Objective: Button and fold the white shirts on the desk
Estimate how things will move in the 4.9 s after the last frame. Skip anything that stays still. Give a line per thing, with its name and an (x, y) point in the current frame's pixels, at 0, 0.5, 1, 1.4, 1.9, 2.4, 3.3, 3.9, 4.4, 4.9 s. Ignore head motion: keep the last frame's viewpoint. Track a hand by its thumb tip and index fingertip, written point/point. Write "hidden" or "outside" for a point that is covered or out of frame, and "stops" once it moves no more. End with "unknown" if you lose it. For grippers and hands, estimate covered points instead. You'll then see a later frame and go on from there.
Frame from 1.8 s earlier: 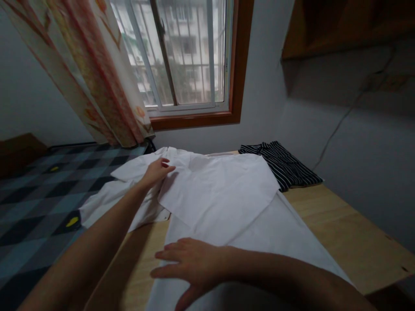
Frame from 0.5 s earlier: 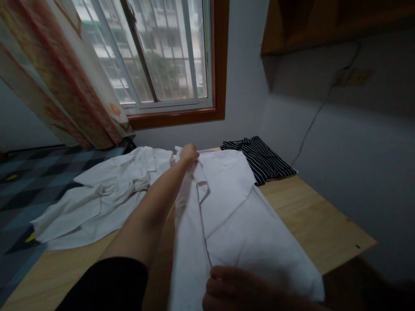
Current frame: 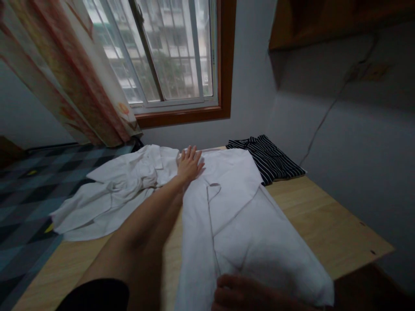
white button-up shirt: (230, 220) (230, 217) (228, 215) (229, 216) (228, 215) (228, 215) (228, 215) (228, 215) (234, 214) (210, 220)
left hand: (204, 164)/(202, 153) (202, 163)/(196, 157) (204, 202)/(201, 185) (201, 221)/(202, 197) (189, 295)/(213, 262) (177, 287)/(203, 245) outside/(211, 306) (233, 211)/(235, 194) (264, 166)/(254, 167) (211, 167)/(212, 162)

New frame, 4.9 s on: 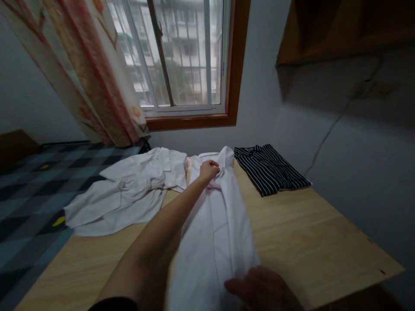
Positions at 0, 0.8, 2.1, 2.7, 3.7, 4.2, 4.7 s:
white button-up shirt: (214, 225) (216, 222) (215, 212) (216, 221) (214, 229) (213, 235) (222, 212)
left hand: (218, 171)/(219, 167) (204, 181)/(208, 175) (221, 202)/(215, 184) (222, 201)/(212, 183) outside unknown
right hand: (241, 297)/(227, 291) outside/(208, 303) (218, 160)/(223, 154) (220, 179)/(222, 171) outside outside (244, 168)/(239, 168)

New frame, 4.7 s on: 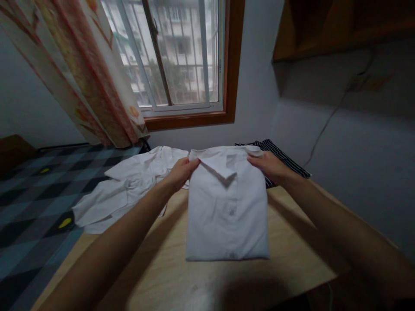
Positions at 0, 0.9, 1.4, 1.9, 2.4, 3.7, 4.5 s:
white button-up shirt: (227, 204) (227, 209) (223, 211) (224, 209) (226, 214) (231, 203) (223, 216)
right hand: (246, 161)/(242, 162) (230, 187)/(229, 176) (217, 187)/(219, 176) (236, 184)/(241, 174) (236, 181)/(236, 177) (236, 201)/(229, 189) (228, 281)/(230, 244)

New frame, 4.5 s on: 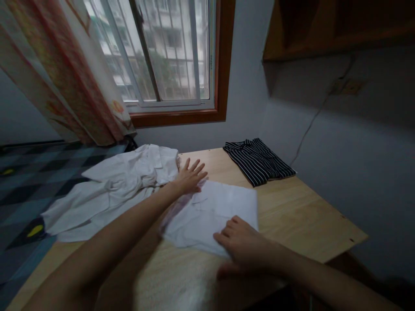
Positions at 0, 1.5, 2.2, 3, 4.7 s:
white button-up shirt: (213, 216) (216, 219) (215, 218) (232, 188) (256, 156)
left hand: (199, 189)/(208, 173) (216, 241)/(213, 205) (202, 257)/(200, 218) (217, 194)/(215, 176) (137, 183)/(131, 182)
right hand: (216, 283)/(219, 245) (216, 215)/(217, 190) (243, 241)/(239, 209) (251, 179)/(240, 168) (251, 177)/(251, 171)

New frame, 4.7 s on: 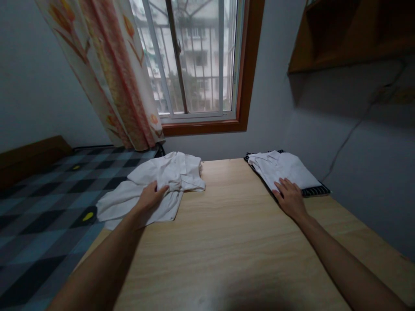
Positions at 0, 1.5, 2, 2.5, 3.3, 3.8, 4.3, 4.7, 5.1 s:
white button-up shirt: (146, 199) (222, 230) (241, 219) (244, 223) (240, 223) (237, 240) (235, 266) (227, 177) (218, 190)
left hand: (167, 185)/(162, 183) (205, 210)/(200, 204) (145, 155)/(149, 157) (166, 167)/(156, 159) (160, 156)/(162, 161) (184, 183)/(181, 174) (201, 235)/(207, 228) (193, 155)/(183, 138) (207, 242)/(214, 210)
right hand: (275, 190)/(275, 183) (270, 200)/(267, 192) unknown

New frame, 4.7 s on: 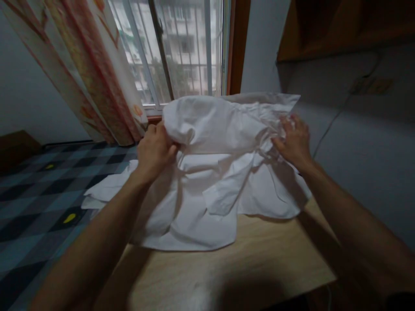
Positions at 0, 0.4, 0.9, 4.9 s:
white button-up shirt: (217, 168) (209, 182) (212, 180) (187, 215)
left hand: (181, 147)/(169, 129) (199, 233)/(205, 202) (183, 199)/(189, 197) (243, 212)/(244, 199)
right hand: (271, 139)/(275, 124) (252, 212)/(251, 192) (264, 186)/(262, 188) (242, 291)/(239, 290)

